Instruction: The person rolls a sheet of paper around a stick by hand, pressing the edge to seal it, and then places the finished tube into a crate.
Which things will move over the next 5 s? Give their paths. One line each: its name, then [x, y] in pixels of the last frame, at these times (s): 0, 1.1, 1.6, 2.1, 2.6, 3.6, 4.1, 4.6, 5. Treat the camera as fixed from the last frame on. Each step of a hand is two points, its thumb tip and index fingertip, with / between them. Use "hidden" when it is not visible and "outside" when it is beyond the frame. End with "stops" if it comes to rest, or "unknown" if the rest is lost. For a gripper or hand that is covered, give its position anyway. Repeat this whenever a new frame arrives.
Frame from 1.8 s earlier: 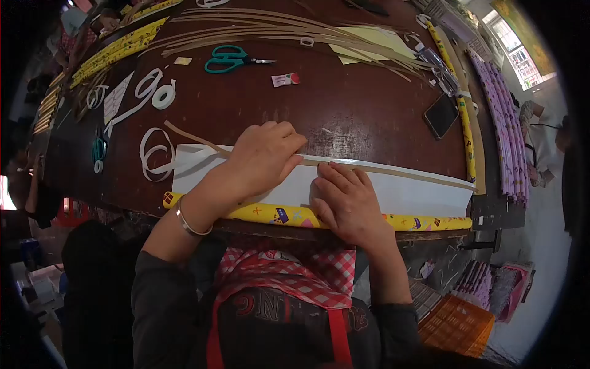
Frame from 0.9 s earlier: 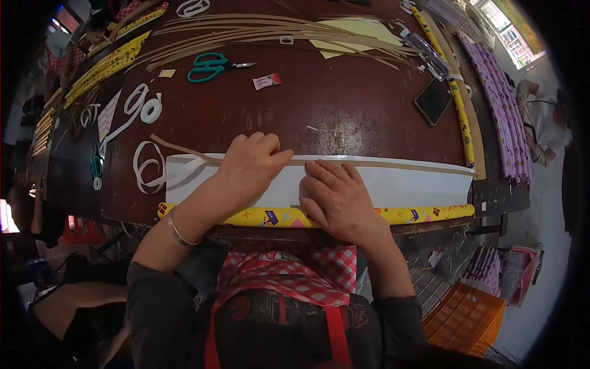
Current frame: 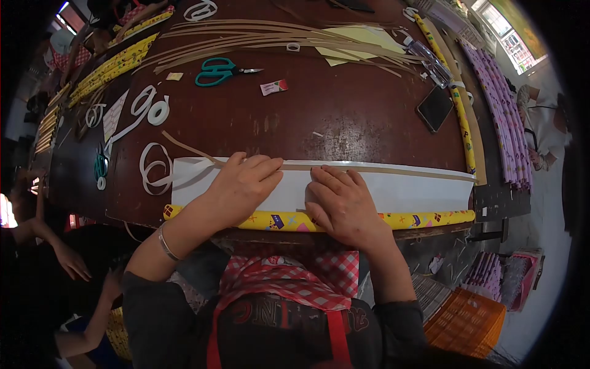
long brown paper strip: [303, 167] [299, 168] [296, 167] stops
curled white tape backing strip: [156, 169] [156, 169] [156, 169] [156, 169] [156, 169] [156, 169] [156, 169] [148, 150] [141, 148]
left hand: [265, 188]/[277, 173] [250, 188]/[254, 175] [245, 176]/[246, 156] [246, 178]/[249, 158] [241, 192]/[245, 160] [224, 183]/[225, 159] [214, 176]/[211, 159] [186, 171]/[187, 162] [164, 165]/[162, 159]

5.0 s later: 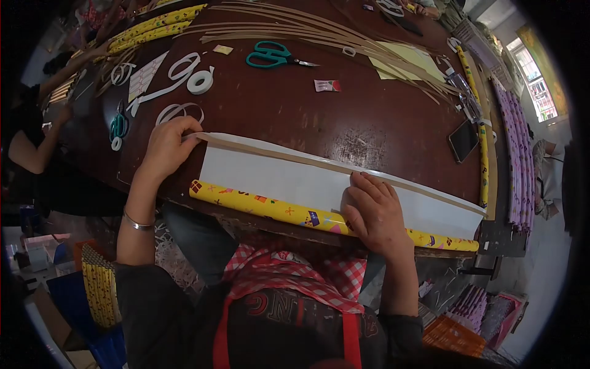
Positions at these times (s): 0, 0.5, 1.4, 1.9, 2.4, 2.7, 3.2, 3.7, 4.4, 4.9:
curled white tape backing strip: [179, 113] [180, 118] [180, 121] [181, 121] [183, 121] [183, 119] [191, 119] [203, 122] [203, 122] [195, 114]
left hand: [198, 137]/[197, 131] [187, 137]/[184, 131] [242, 153]/[237, 146] [241, 144]/[235, 143] [245, 142]/[229, 144] [243, 154]/[233, 147] [250, 160]/[243, 157] [260, 168]/[255, 167] [249, 150]/[238, 151] [234, 148]/[227, 151]

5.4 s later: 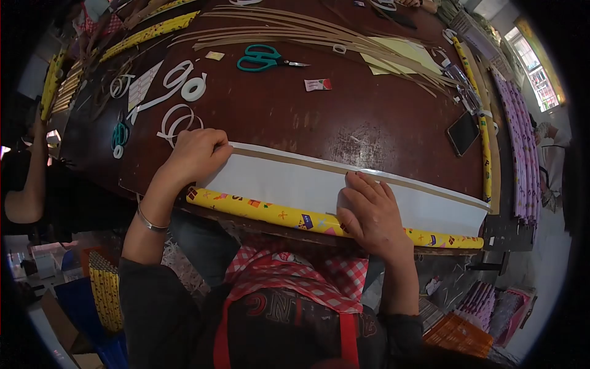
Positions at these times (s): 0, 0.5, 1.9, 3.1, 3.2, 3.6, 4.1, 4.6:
curled white tape backing strip: [180, 124] [178, 124] [160, 121] [148, 121] [148, 121] [153, 120] stops
left hand: [227, 148]/[218, 148] [226, 154]/[217, 148] [168, 137]/[163, 134] [226, 156]/[223, 151] [226, 156]/[222, 150] [223, 154]/[223, 150] [232, 159]/[237, 154] [230, 146]/[233, 142]

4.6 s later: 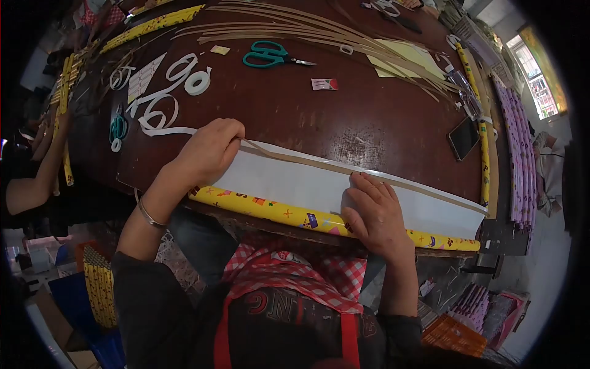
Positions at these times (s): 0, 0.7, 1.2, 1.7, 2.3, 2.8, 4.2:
long brown paper strip: [332, 168] [332, 169] [331, 167] [330, 167] [364, 175] [331, 167] [331, 168]
curled white tape backing strip: [159, 114] [165, 119] [165, 119] [165, 119] [165, 119] [165, 119] [170, 109]
left hand: [235, 142]/[238, 138] [240, 155]/[234, 148] [260, 166]/[253, 164] [315, 173]/[308, 169] [352, 185]/[347, 179] [238, 148]/[236, 144] [223, 142]/[217, 142]

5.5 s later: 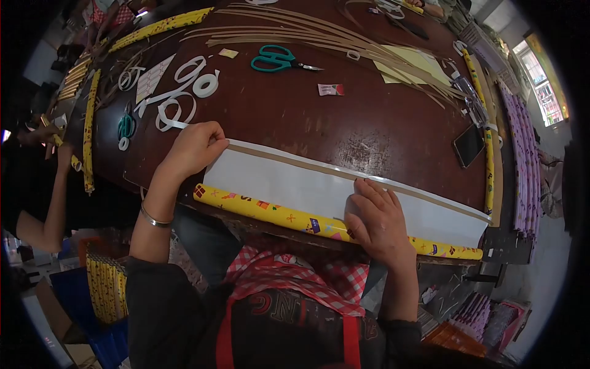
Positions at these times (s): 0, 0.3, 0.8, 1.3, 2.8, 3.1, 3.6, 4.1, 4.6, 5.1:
yellow patterned wrapping paper roll: [322, 227] [322, 227] [322, 227] [322, 227] [322, 227] [322, 227] [322, 227] [342, 224] [345, 228] [334, 228]
long brown paper strip: [336, 173] [337, 172] [337, 172] [337, 172] [337, 172] [337, 172] [337, 172] [354, 173] [357, 175] [347, 173]
curled white tape backing strip: [176, 111] [176, 110] [175, 112] [165, 103] [164, 108] stops
left hand: [225, 143]/[217, 142] [209, 139]/[204, 136] [203, 134]/[202, 134] [178, 120]/[173, 112] [311, 235]/[313, 179] [271, 218]/[257, 160] [248, 202]/[232, 159] [297, 232]/[305, 209] [263, 227]/[269, 203] [233, 220]/[237, 195]
right hand: [349, 218]/[356, 199] [349, 219]/[356, 198] [349, 219]/[356, 198] [350, 219]/[356, 198] [349, 218]/[356, 200] [349, 218]/[356, 200] [350, 217]/[357, 202] [372, 218]/[384, 198] [409, 219]/[419, 208] [408, 225]/[420, 215]

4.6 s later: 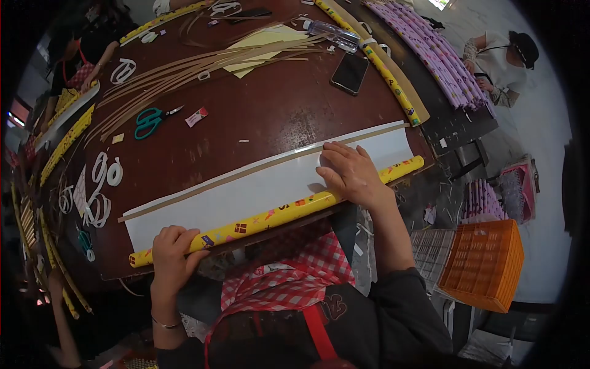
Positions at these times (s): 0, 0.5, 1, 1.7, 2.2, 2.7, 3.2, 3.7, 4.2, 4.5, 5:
yellow patterned wrapping paper roll: [277, 215] [268, 221] [262, 222] [260, 215] [264, 216] [263, 214] [265, 212] [272, 225] [260, 230] [251, 231] [246, 231]
long brown paper strip: [265, 166] [255, 170] [247, 172] [246, 172] [252, 179] [253, 189] [256, 197] hidden hidden hidden hidden
left hand: [205, 254]/[196, 234] [184, 262]/[173, 242] [174, 263]/[164, 243] [166, 258]/[157, 243] [165, 257]/[154, 242] [164, 257]/[151, 242] [164, 257]/[151, 244] [169, 268]/[153, 255] [168, 269]/[153, 253] [167, 267]/[150, 251] [163, 263]/[151, 248]
right hand: [319, 172]/[327, 156] [321, 178]/[331, 161] [333, 169]/[338, 153] [314, 211]/[318, 188] [317, 211]/[322, 190] [319, 208]/[325, 185] [319, 206]/[325, 181] [328, 220]/[336, 196] [330, 218]/[336, 197] [330, 215]/[336, 191] [332, 207]/[338, 186]

